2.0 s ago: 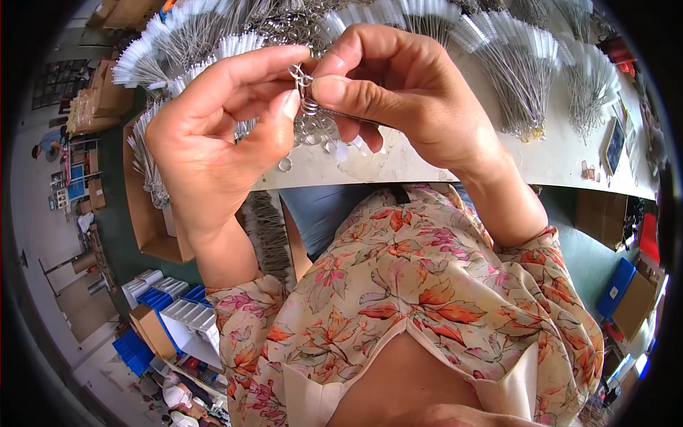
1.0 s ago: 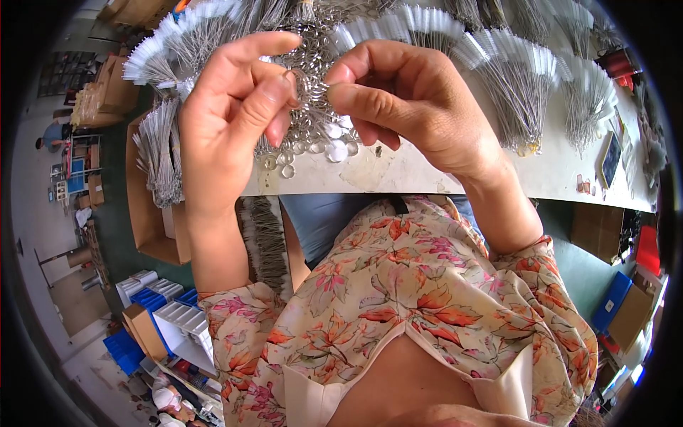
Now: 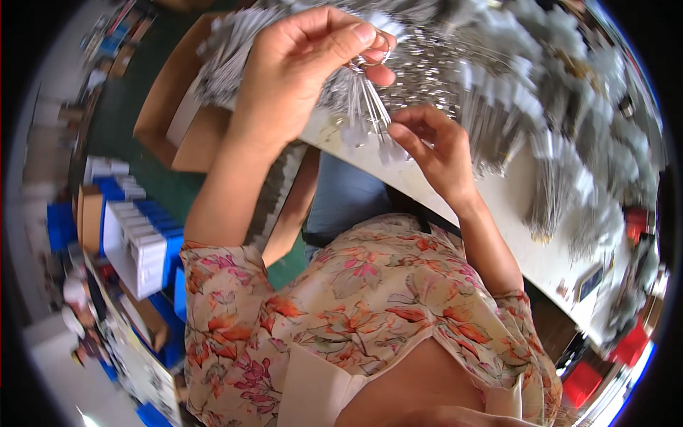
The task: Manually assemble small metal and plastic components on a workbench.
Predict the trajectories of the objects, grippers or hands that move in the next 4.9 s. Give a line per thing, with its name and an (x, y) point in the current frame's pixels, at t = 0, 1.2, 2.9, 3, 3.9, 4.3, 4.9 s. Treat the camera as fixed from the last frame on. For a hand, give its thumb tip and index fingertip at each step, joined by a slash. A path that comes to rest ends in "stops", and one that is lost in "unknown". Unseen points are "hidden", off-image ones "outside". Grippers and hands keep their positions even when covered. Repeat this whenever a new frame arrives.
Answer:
bunch of white-tipped wire brushes: hidden hidden (574, 76) (573, 74) (603, 84) (596, 114) (546, 79)
left hand: (356, 31)/(376, 43) (207, 154)/(207, 147) outside/(401, 2) (405, 0)/(404, 5) (349, 65)/(359, 74) (356, 72)/(365, 82) (532, 107)/(537, 101)
right hand: (393, 131)/(398, 122) (377, 180)/(377, 175) (571, 79)/(571, 81) (566, 83)/(568, 85) (601, 83)/(599, 86) (592, 118)/(595, 121) (552, 94)/(533, 81)

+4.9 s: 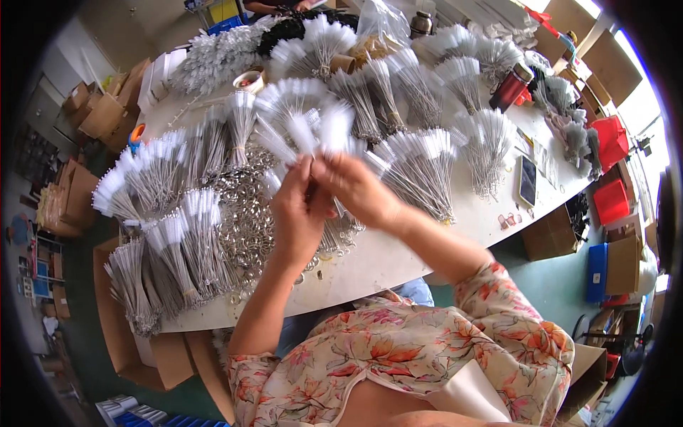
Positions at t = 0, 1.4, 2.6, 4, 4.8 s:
bunch of white-tipped wire brushes: (312, 147) (441, 217) (354, 245) (297, 262) (291, 255)
metal key ring: hidden (303, 265) (284, 268) (268, 263) (268, 266)
left hand: (322, 182)/(323, 169) (295, 282)/(296, 276) (276, 277)/(267, 258) (259, 282)/(252, 261) (257, 287)/(250, 268)
right hand: (320, 161)/(303, 164) (381, 256)/(386, 255) (296, 285)/(290, 281) (272, 275)/(274, 278) (268, 269)/(268, 267)

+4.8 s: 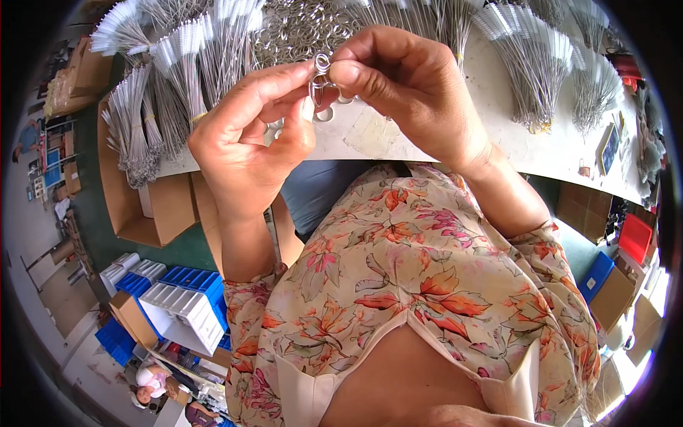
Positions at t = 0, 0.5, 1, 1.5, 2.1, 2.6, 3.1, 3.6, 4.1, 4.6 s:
bunch of white-tipped wire brushes: (352, 80) (346, 73) (348, 82) (340, 109) (414, 128) stops
metal key ring: (317, 85) (319, 85) (317, 82) (315, 99) (349, 147) stops
bunch of white-tipped wire brushes: hidden hidden hidden hidden hidden (440, 28) (516, 47) (616, 77) hidden (404, 1)
left hand: (303, 103)/(301, 66) (315, 106)/(309, 70) (313, 97)/(297, 59) (303, 106)/(301, 67) (229, 52)/(219, 61) (158, 82)/(149, 96) (153, 108)/(155, 113) (122, 73)/(124, 61) (227, 21)/(246, 18) (422, 1)/outside
right hand: (336, 72)/(331, 73) (334, 74)/(330, 66) (340, 76)/(330, 87) (349, 114)/(332, 104) (405, 57)/(401, 53) outside/(434, 15) (514, 50)/(513, 46) (619, 79)/(615, 79) unknown

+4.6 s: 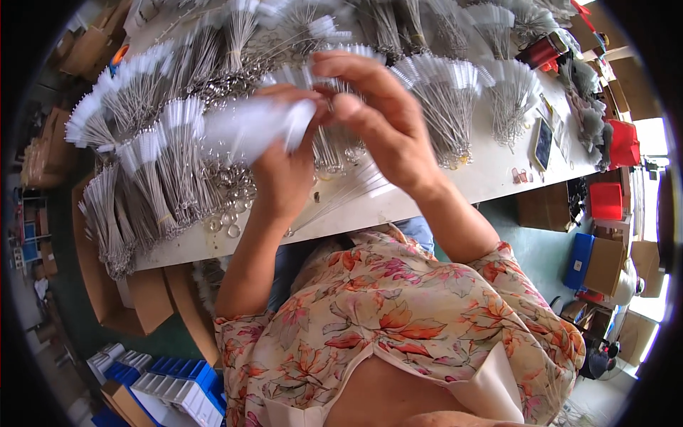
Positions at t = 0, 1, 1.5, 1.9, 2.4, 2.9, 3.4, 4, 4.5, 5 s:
bunch of white-tipped wire brushes: (344, 201) (338, 199) (335, 198) (312, 206) (317, 198) (309, 203) (295, 194) (278, 196) (241, 210) (198, 312)
metal key ring: (288, 232) (287, 226) (287, 223) (280, 216) (288, 193) (280, 193) (263, 185) (254, 193) (193, 212) hidden
bunch of white-tipped wire brushes: (293, 115) (333, 216) (385, 208) (338, 211) (311, 182) (301, 196) (291, 190) (276, 204) (235, 232) (195, 316)
left hand: (311, 105)/(314, 97) (330, 224)/(320, 205) (284, 223)/(280, 223) (271, 216)/(278, 201) (281, 200)/(267, 167) (270, 193)/(265, 162) (241, 172)/(257, 166) (242, 193)/(253, 178) (166, 206)/(191, 186) (221, 291)/(223, 291)
right hand: (344, 98)/(322, 76) (328, 214)/(329, 227) (350, 218)/(344, 215) (311, 220)/(303, 219) (309, 181)/(298, 185) (298, 194)/(294, 188) (298, 189)/(292, 187) (276, 192)/(273, 190) (222, 212)/(225, 201) (290, 230)/(286, 226)

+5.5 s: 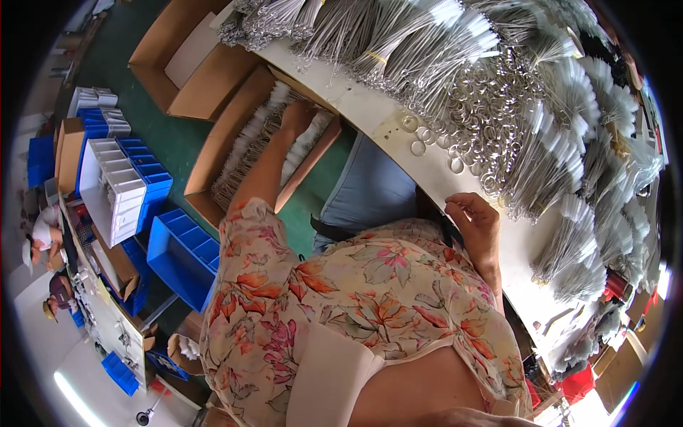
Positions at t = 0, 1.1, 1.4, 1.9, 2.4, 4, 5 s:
bunch of white-tipped wire brushes: hidden hidden (576, 104) (627, 136) (608, 143) (527, 249) (536, 269)
left hand: (314, 106)/(311, 106) outside outside (514, 19)/(504, 12) (508, 7)/(499, 1) (528, 242)/(551, 246) (492, 155)/(494, 146)
right hand: (450, 208)/(449, 202) (593, 158)/(591, 153) (577, 103)/(575, 109) (630, 135)/(628, 133) (604, 155)/(604, 155) (564, 224)/(563, 217) (510, 235)/(510, 237)

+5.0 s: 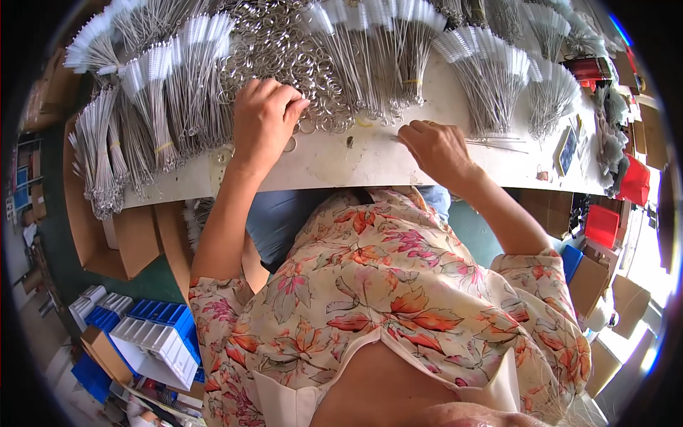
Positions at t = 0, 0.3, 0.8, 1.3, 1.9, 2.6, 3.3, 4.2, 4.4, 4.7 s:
bunch of white-tipped wire brushes: (464, 139) (415, 117) (366, 107) (422, 107) (403, 94) (330, 103) (339, 114) (375, 143) (366, 147) (366, 147)
metal key ring: (303, 105) (288, 89) (314, 86) (313, 126) (288, 131) (288, 94) (300, 111) (301, 168) stops
left hand: (304, 101)/(295, 94) (287, 85)/(278, 83) (309, 79)/(313, 77) (294, 130)/(311, 103) (277, 141)/(288, 102) (277, 106)/(275, 64) (290, 121)/(290, 83) (201, 73)/(186, 79) (198, 72)/(181, 72) (200, 66)/(190, 75)
right hand: (405, 136)/(407, 137) (386, 108)/(382, 108) (335, 105)/(328, 104) (335, 149)/(325, 136) (321, 145)/(309, 131) (309, 100)/(304, 107) (318, 114)/(318, 101) (328, 163)/(320, 157) (395, 50)/(393, 45) (407, 33)/(414, 29)

